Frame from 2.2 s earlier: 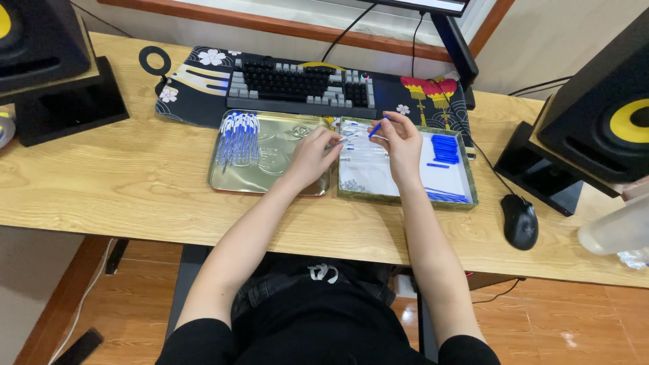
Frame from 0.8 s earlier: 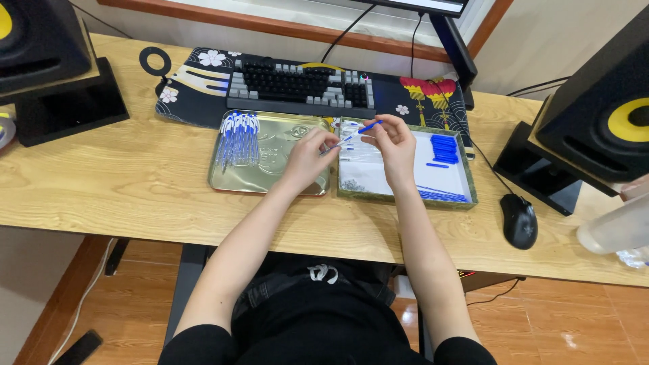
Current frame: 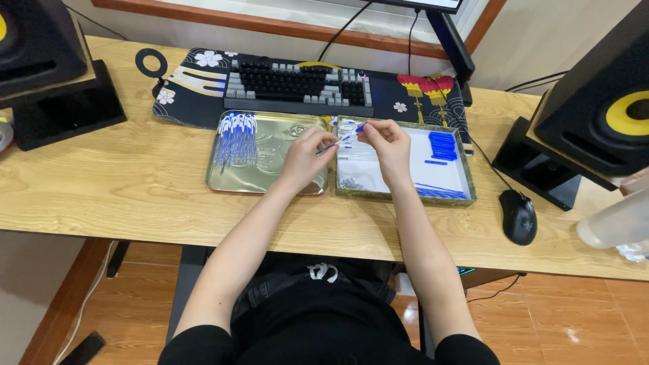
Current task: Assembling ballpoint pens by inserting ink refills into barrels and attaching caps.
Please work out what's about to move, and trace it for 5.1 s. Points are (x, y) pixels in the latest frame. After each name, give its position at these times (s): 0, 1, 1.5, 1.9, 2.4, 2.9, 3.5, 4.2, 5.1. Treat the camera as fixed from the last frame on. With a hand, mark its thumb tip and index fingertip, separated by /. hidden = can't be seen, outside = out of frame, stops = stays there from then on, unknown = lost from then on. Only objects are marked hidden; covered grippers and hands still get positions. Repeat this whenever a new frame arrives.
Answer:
clear pen barrel with white clip and blue refill: (332, 146) (337, 139) (336, 141) (337, 140) (335, 136) (340, 138) (339, 139) (326, 122) (322, 125)
blue pen plunger cap: (360, 129) (361, 137) (359, 135) (357, 133) (356, 130) (362, 135) (362, 134) (334, 102) (304, 112)
left hand: (335, 148)/(337, 141) (336, 144)/(337, 136) (336, 146)/(338, 139) (336, 145)/(339, 136) (332, 140)/(336, 134) (334, 143)/(338, 138) (335, 144)/(334, 125) (322, 129)/(325, 121) (327, 129)/(327, 122)
right hand: (366, 127)/(367, 122) (365, 129)/(351, 131) (362, 131)/(346, 133) (362, 130)/(346, 132) (370, 125)/(352, 124) (367, 126)/(342, 131) (367, 127)/(342, 134) (359, 131)/(344, 130) (346, 144)/(343, 139)

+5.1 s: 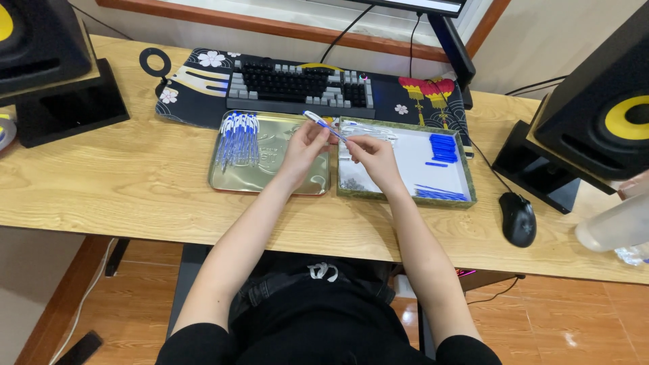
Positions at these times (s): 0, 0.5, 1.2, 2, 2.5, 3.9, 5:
clear pen barrel with white clip and blue refill: (324, 126) (323, 126) (343, 138) (336, 136) (302, 120) (232, 130) hidden
blue pen plunger cap: (306, 113) (301, 111) (360, 119) (357, 131) (320, 105) hidden hidden
left hand: (329, 130)/(329, 123) (331, 131)/(333, 126) (340, 149)/(342, 140) (332, 143)/(335, 132) (300, 127)/(300, 118) (234, 137)/(229, 129) (283, 130)/(282, 125)
right hand: (348, 145)/(345, 140) (346, 144)/(343, 139) (349, 141)/(361, 115) (360, 135)/(350, 124) (354, 136)/(357, 115) (349, 144)/(340, 133) (351, 144)/(345, 138)

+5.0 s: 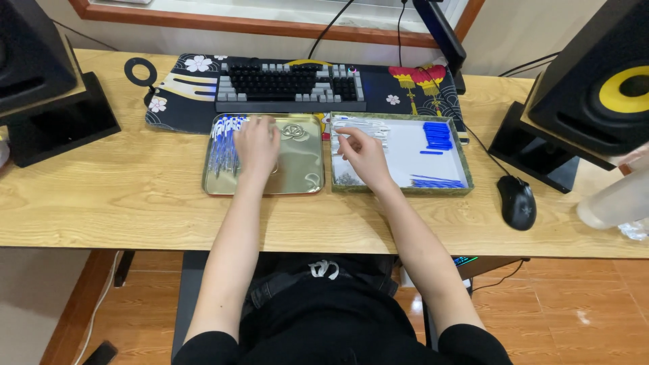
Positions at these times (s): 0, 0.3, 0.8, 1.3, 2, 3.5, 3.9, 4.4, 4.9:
clear pen barrel with white clip: hidden hidden hidden (358, 151) (336, 140) (315, 135) (317, 138) stops
tiny metal pen spring: hidden hidden hidden hidden hidden hidden hidden (345, 150) (340, 135)
left hand: (274, 130)/(273, 124) (328, 152)/(329, 149) (333, 161)/(336, 156) (334, 160)/(337, 158) (332, 147)/(331, 139) (323, 139)/(316, 132) (326, 144)/(318, 137) (325, 143)/(317, 131) (326, 146)/(321, 140)
right hand: (342, 139)/(335, 133) (347, 145)/(345, 142) (358, 147)/(356, 140) (365, 149)/(363, 142) (344, 144)/(336, 137) (341, 174)/(339, 172) (344, 172)/(345, 170) (348, 156)/(342, 148) (349, 137)/(346, 126)

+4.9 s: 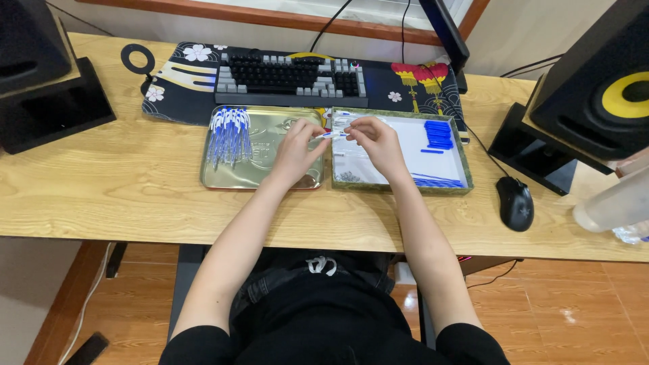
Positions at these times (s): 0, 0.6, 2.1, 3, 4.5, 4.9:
right hand: (352, 133)/(350, 122) (345, 134)/(345, 128) (344, 141)/(341, 136) (346, 136)/(346, 132) (402, 172)/(407, 173) (420, 181)/(419, 177)

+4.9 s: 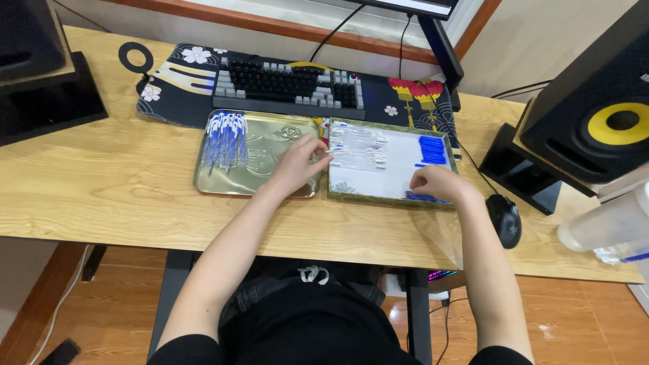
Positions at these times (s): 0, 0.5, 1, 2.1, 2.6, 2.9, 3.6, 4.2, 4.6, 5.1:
thin blue ink refill: hidden (430, 198) (410, 151) (396, 136) (383, 124) (373, 125) (369, 129) (363, 136) (358, 139) (356, 140)
right hand: (413, 195)/(412, 191) (414, 198)/(416, 197) (398, 153)/(393, 146) (383, 137)/(374, 138) (371, 128)/(367, 123) (362, 129)/(356, 124) (358, 134)/(356, 129) (379, 128)/(363, 134) (373, 129)/(373, 129) (383, 127)/(380, 125)

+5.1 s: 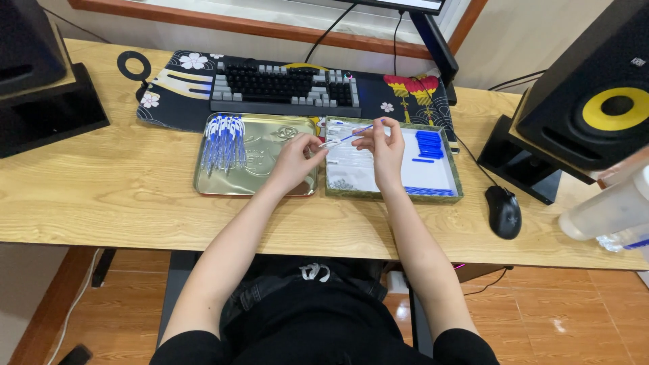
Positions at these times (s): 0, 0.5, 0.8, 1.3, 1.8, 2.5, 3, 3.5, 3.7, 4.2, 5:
thin blue ink refill: (352, 136) (319, 148) (317, 150) (314, 150) (315, 151) (315, 152) (315, 150) (316, 149) (316, 149) (317, 153) (321, 155)
blue pen plunger cap: (423, 160) (423, 160) (423, 160) (423, 160) (423, 160) (416, 155) (409, 146) (399, 134) (388, 129) (356, 125) (355, 136)
right hand: (378, 122)/(374, 120) (350, 135)/(344, 139) (351, 137)/(348, 139) (378, 134)/(378, 131) (410, 161)/(408, 157) (418, 160)/(416, 155) (414, 156)/(415, 155) (401, 141)/(400, 132) (390, 135)/(386, 128) (370, 133)/(358, 119) (358, 136)/(355, 135)

